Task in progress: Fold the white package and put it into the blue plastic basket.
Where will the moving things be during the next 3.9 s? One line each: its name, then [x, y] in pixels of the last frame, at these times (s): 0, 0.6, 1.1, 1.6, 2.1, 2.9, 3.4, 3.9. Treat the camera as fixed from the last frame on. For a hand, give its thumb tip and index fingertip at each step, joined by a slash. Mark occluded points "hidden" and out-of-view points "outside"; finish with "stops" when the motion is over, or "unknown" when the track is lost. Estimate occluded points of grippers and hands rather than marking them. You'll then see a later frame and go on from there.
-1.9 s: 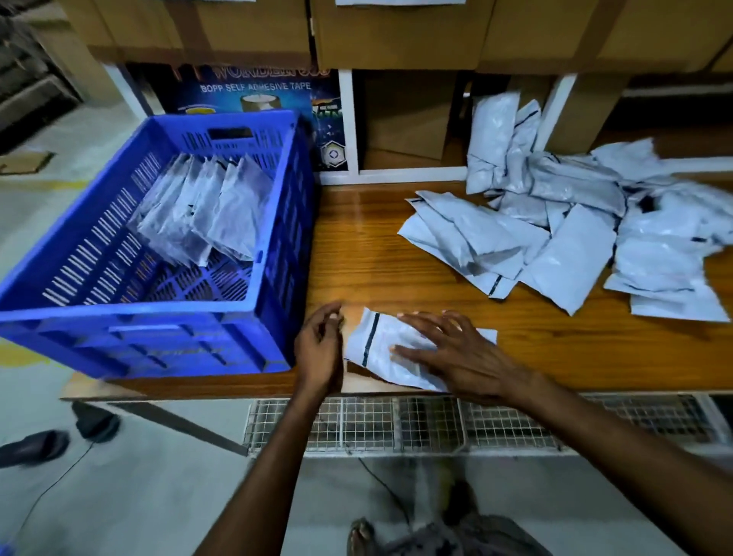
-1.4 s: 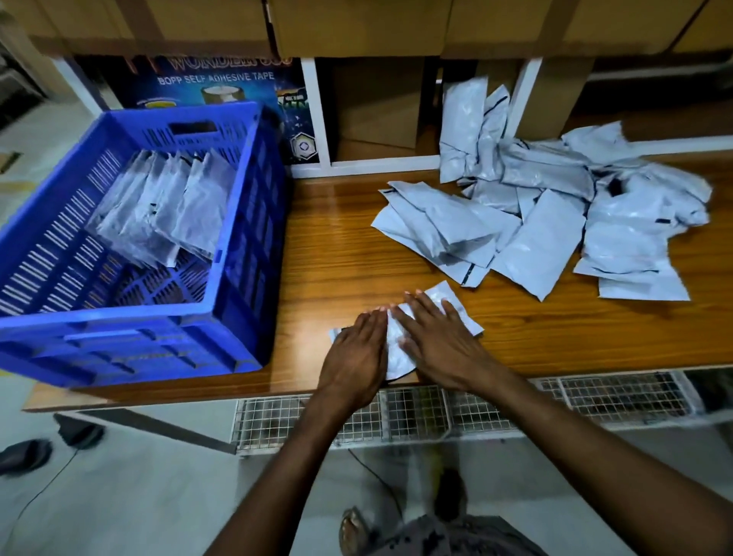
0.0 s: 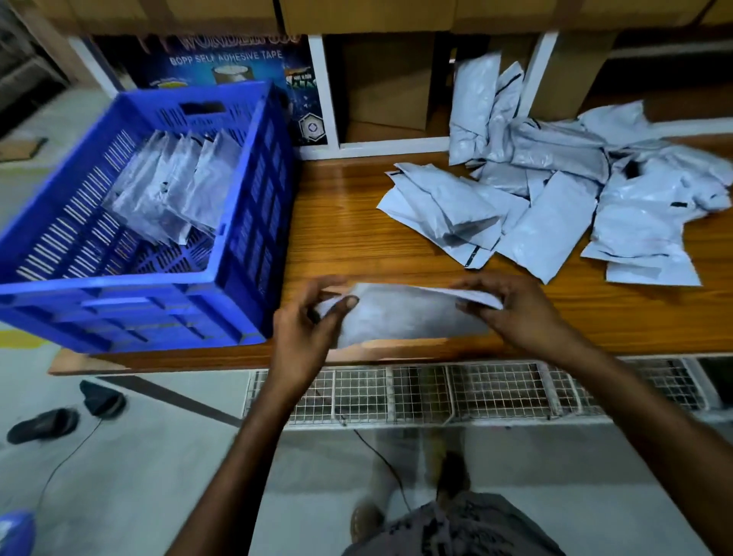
white plastic mailer package: [405, 313] [395, 322] [397, 319] [396, 331] [401, 324] [394, 324] [413, 364] [289, 215]
left hand: [347, 298]/[344, 284] [386, 325]/[375, 299] [389, 328]/[365, 298] [359, 366]/[368, 336] [353, 300]/[325, 262] [346, 317]/[334, 292] [294, 334]/[299, 315] [121, 244]/[121, 234]
right hand: [459, 307]/[451, 290] [402, 319]/[408, 289] [406, 322]/[431, 280] [436, 376]/[428, 325] [440, 299]/[447, 266] [411, 337]/[433, 286] [442, 377]/[409, 334] [333, 233]/[319, 194]

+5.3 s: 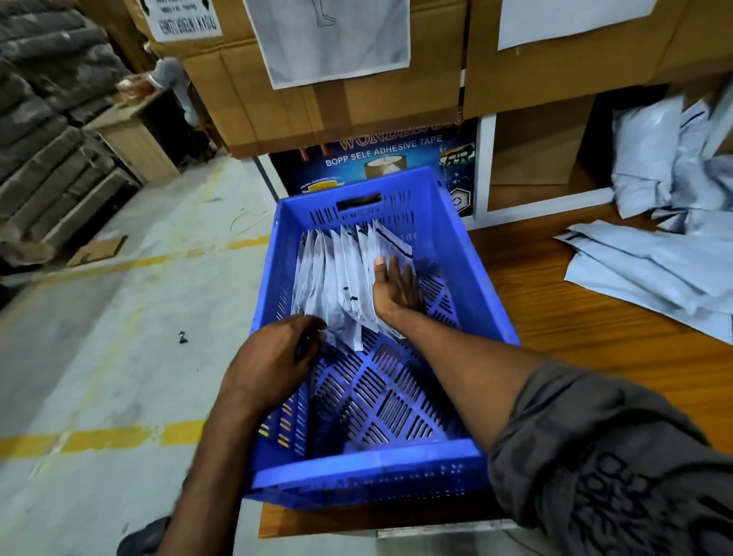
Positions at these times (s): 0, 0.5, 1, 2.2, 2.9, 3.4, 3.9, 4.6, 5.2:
white plastic mailer package: [391, 269] [384, 278] [409, 281] stops
white plastic mailer package: [664, 258] [664, 258] [664, 258] [731, 289] [686, 402] [688, 408] [716, 418] outside [675, 425]
left hand: [321, 333]/[323, 322] [321, 335]/[323, 327] [472, 305]/[467, 298] [592, 370]/[589, 365] [664, 425]/[619, 386] [665, 428]/[621, 383] [731, 502]/[660, 419] [650, 421]/[638, 428] [659, 442]/[627, 406]
right hand: [379, 262]/[395, 257] [374, 246]/[394, 229] [532, 255]/[525, 245] outside/[726, 269] [679, 420]/[659, 373] [714, 419]/[701, 360] outside outside [710, 441]/[680, 392]

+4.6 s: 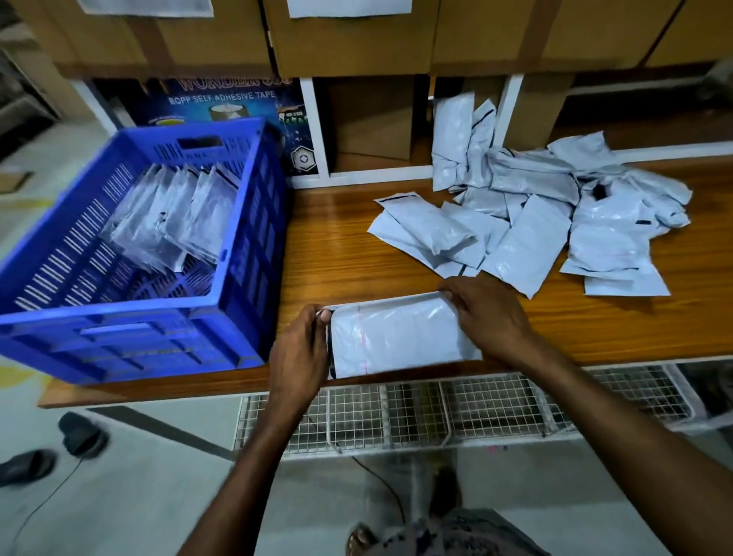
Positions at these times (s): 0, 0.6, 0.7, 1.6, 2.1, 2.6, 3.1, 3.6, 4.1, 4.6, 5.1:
white plastic mailer package: [401, 335] [388, 330] [389, 330] [390, 329] [390, 332] [388, 332] [389, 340] [366, 283] [188, 154] [139, 159] [201, 195]
left hand: [323, 310]/[326, 319] [368, 341]/[362, 320] [368, 342]/[359, 317] [347, 346]/[331, 321] [344, 348]/[326, 321] [364, 368]/[334, 329] [354, 316]/[347, 311] [296, 269]/[298, 254] [135, 225]/[126, 214] [106, 239]/[103, 191] [112, 237]/[125, 214]
right hand: [452, 297]/[438, 288] [395, 339]/[400, 312] [403, 339]/[416, 306] [422, 340]/[447, 306] [426, 349]/[453, 309] [428, 354]/[447, 317] [398, 316]/[392, 298] [395, 283]/[397, 280] [241, 173]/[248, 166] [176, 171]/[179, 167] [205, 194]/[238, 200]

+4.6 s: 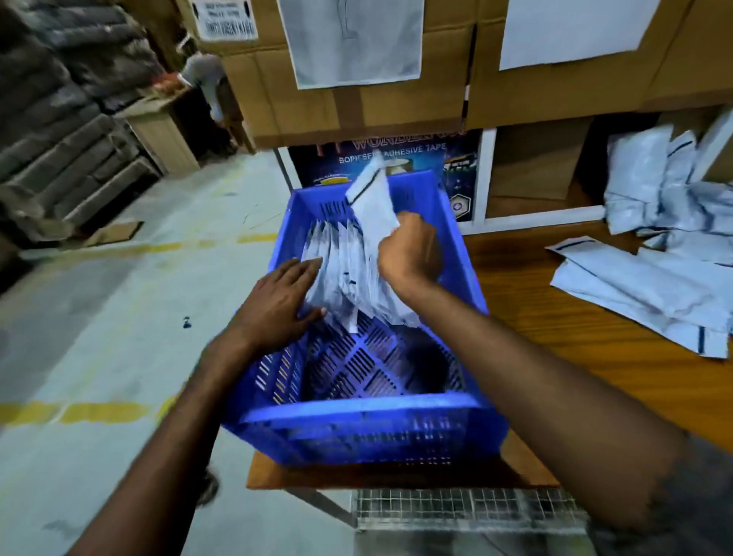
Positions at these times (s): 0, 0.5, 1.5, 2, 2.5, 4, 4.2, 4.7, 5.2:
white plastic mailer package: [379, 229] [386, 254] [407, 269] stops
white plastic mailer package: [630, 277] [630, 277] [630, 277] [630, 277] [629, 269] [614, 412] [608, 414] [616, 417] [626, 441]
left hand: [326, 310]/[315, 259] [323, 306]/[323, 278] [341, 301]/[343, 287] [548, 321]/[540, 306] [644, 379]/[594, 339] [624, 434]/[583, 393] [615, 433]/[582, 392] [626, 438]/[559, 388] [591, 489]/[605, 448]
right hand: [399, 237]/[395, 232] [385, 252]/[410, 255] [420, 230]/[411, 222] [561, 307]/[552, 284] [639, 276]/[649, 249] [640, 430]/[626, 387] [636, 428]/[622, 386] [681, 441]/[689, 372] [730, 507]/[705, 426]

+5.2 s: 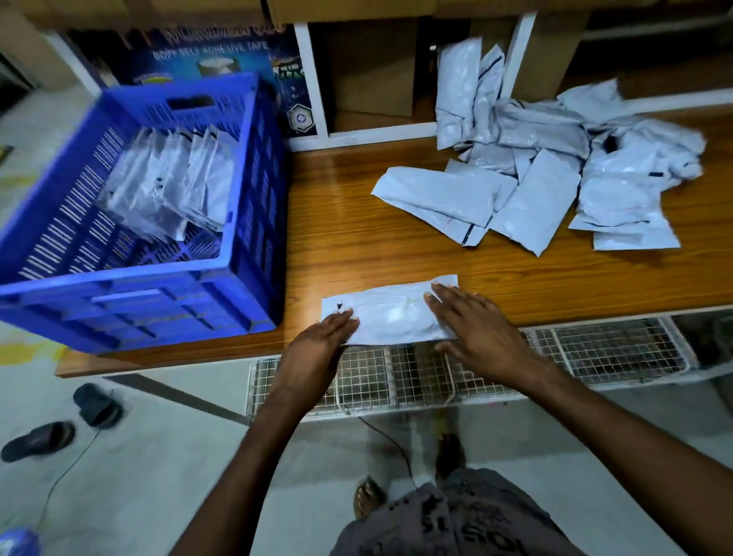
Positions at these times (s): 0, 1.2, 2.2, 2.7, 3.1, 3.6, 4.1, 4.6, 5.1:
white plastic mailer package: [391, 313] [394, 294] [398, 303] [395, 286] [387, 287] [394, 285] [386, 308] [385, 308] [387, 258]
left hand: [344, 345]/[357, 314] [389, 304]/[372, 276] [345, 315]/[361, 289] [377, 284]/[369, 257] [382, 295]/[362, 269] [374, 302]/[349, 272] [341, 354]/[361, 321] [328, 286]/[330, 280] [329, 280]/[336, 274]
right hand: [435, 346]/[430, 292] [407, 292]/[427, 256] [450, 314]/[432, 279] [412, 278]/[412, 247] [401, 291]/[413, 252] [426, 293]/[448, 254] [411, 343]/[417, 298] [429, 286]/[427, 276] [451, 266]/[437, 255]

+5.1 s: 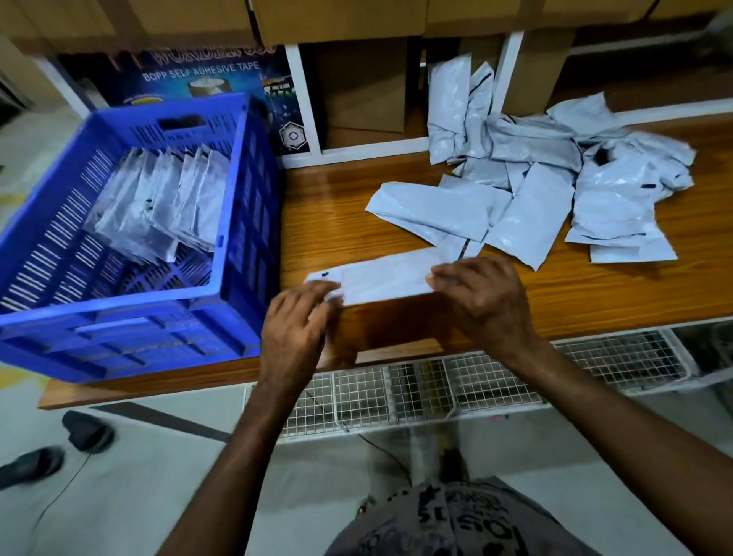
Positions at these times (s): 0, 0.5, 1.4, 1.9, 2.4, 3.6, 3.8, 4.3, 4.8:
white plastic mailer package: [384, 277] [394, 309] [394, 309] [393, 320] [354, 260] [205, 195] [221, 197] [219, 196] [216, 195]
left hand: [324, 302]/[331, 296] [393, 307]/[387, 291] [379, 355]/[378, 345] [362, 357]/[368, 342] [214, 281]/[215, 256] [87, 232]/[102, 221] [86, 236]/[103, 229] [94, 237]/[102, 226] [94, 235]/[102, 223]
right hand: [449, 285]/[435, 274] [407, 307]/[402, 287] [416, 356]/[416, 344] [410, 354]/[401, 330] [409, 271]/[407, 264] [209, 198]/[218, 195] [185, 190]/[218, 189] [221, 182]/[237, 193] [215, 185]/[234, 180]

